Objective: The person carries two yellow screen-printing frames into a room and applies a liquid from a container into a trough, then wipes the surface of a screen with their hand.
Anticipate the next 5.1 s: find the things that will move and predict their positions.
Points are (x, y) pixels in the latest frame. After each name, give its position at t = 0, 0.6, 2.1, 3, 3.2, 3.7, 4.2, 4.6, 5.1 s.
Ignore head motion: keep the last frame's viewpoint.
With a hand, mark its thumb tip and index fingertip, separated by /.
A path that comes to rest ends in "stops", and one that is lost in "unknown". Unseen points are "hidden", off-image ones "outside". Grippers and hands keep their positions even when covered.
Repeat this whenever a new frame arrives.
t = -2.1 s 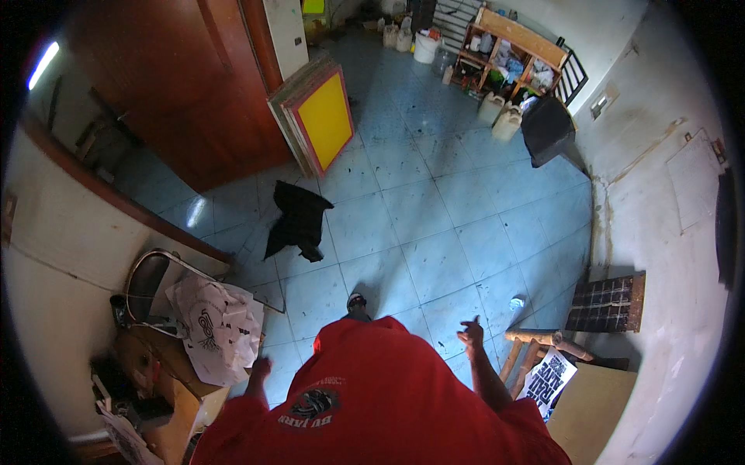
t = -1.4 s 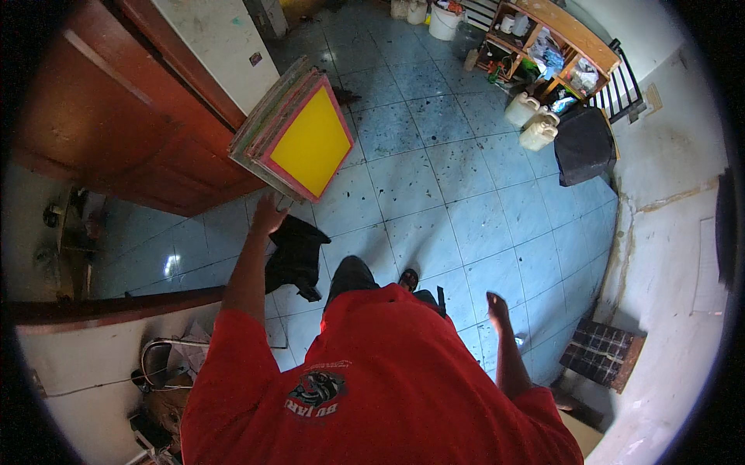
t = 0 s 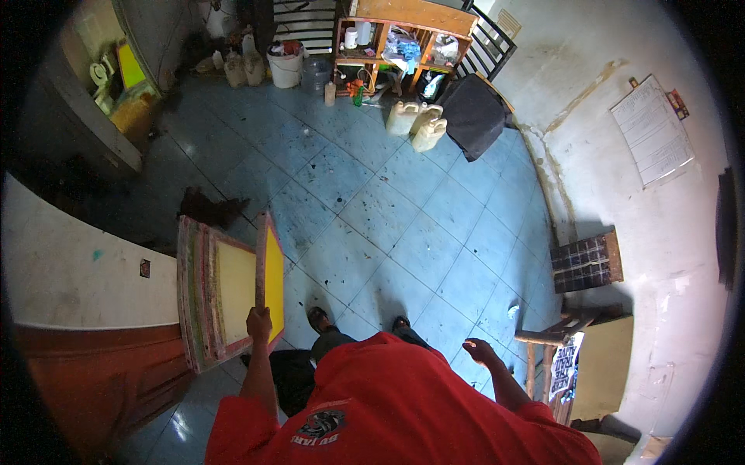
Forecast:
yellow mesh screen with red frame: (271, 277) (417, 185) (597, 157) (574, 161) (566, 166) (564, 221) (550, 218) (568, 232) (575, 230)
left hand: (267, 308)/(259, 311) (356, 290)/(343, 272) (457, 242)/(470, 209) (437, 240)/(450, 215) (428, 246)/(437, 216) (425, 271)/(437, 247) (406, 282)/(414, 270) (432, 282)/(451, 282) (429, 296)/(443, 290)
right hand: (462, 344)/(466, 341) (503, 302)/(515, 287) (667, 277)/(694, 278) (651, 264)/(680, 257) (670, 320)/(674, 321) (648, 328)/(648, 287) (662, 329)/(667, 284) (611, 210)/(591, 168) (642, 217)/(629, 170)

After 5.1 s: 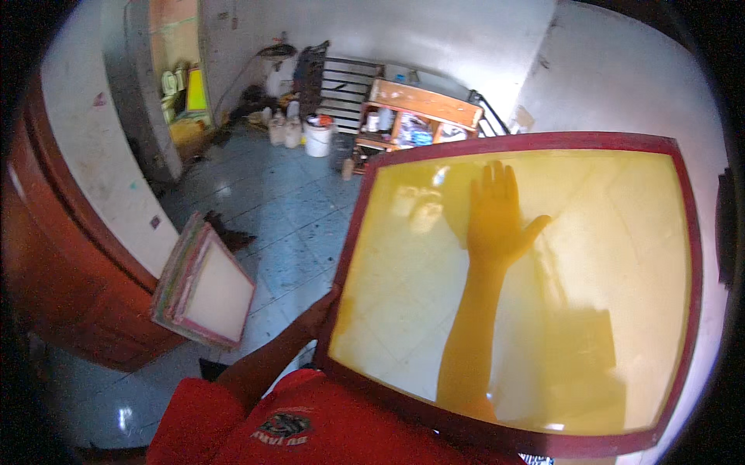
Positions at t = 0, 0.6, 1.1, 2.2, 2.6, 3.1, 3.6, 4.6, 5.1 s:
yellow mesh screen with red frame: (518, 279) (527, 277) (529, 269) (515, 261) (521, 252) (554, 233) (538, 221) (509, 242) (511, 273)
left hand: (335, 287)/(356, 297) (336, 289)/(358, 296) (339, 279)/(360, 284) (329, 274)/(351, 280) (319, 271)/(342, 272) (366, 274)/(394, 283) (359, 266)/(387, 276) (322, 290)/(343, 292) (326, 293)/(345, 297)
right hand: (546, 216)/(513, 168) (603, 237)/(570, 179) (560, 219)/(509, 179) (573, 215)/(525, 173) (674, 240)/(648, 170) (467, 190)/(412, 164) (651, 264)/(633, 184) (547, 260)/(517, 216) (530, 197)/(499, 168)

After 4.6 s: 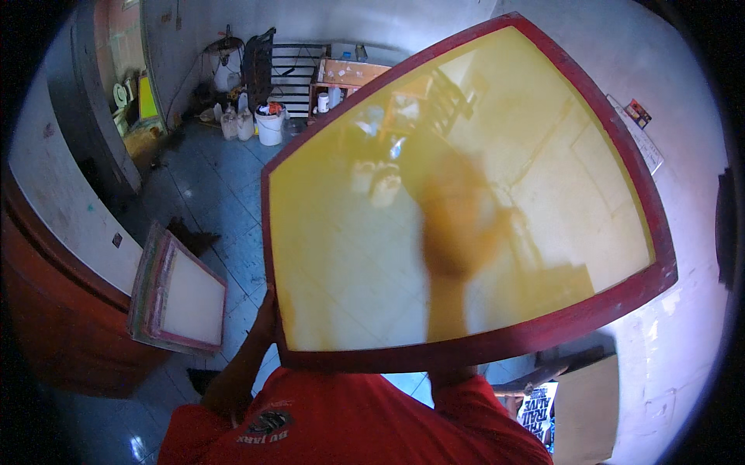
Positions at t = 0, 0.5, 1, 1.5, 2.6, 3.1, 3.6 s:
yellow mesh screen with red frame: (454, 203) (458, 236) (397, 224) (324, 221) (214, 303) (209, 304) (202, 314)
left hand: (269, 285)/(292, 282) (271, 287)/(294, 288) (257, 295)/(277, 294) (248, 267)/(260, 268) (195, 311)/(188, 317) (187, 309)/(182, 313) (178, 322)/(174, 325)
right hand: (491, 219)/(450, 176) (465, 154)/(426, 128) (469, 237)/(443, 208) (384, 347)/(385, 346) (396, 366)/(398, 364) (372, 393)/(379, 390) (370, 388)/(377, 386)

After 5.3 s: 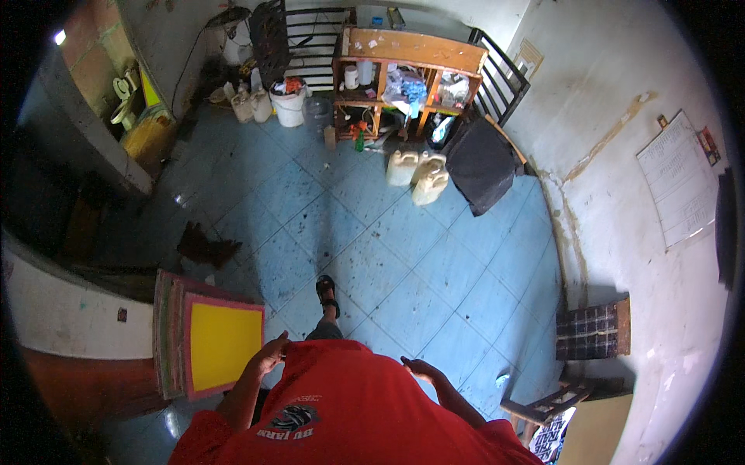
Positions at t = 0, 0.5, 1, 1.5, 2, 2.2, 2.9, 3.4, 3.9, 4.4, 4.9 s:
long metal coating trough: (396, 17) (396, 17) (396, 17) (396, 17) (396, 17) (401, 19) (401, 21) (398, 21) (400, 21) (409, 22) (427, 39)
left hand: (287, 332)/(300, 346) (308, 208)/(303, 219) (377, 87)/(378, 94) (395, 33)/(394, 39) (397, 32)/(392, 36) (397, 34)/(393, 38) (394, 34)/(391, 37) (389, 33)/(390, 37) (388, 33)/(387, 32) (383, 32)/(384, 33) (387, 37)/(393, 39)
right hand: (403, 358)/(400, 367) (422, 322)/(425, 326) (455, 255)/(455, 259) (473, 213)/(473, 215) (442, 190)/(440, 196) (447, 182)/(449, 183) (444, 193)/(446, 195) (448, 185)/(449, 186) (444, 185)/(445, 188) (443, 182)/(444, 186) (454, 135)/(452, 140)

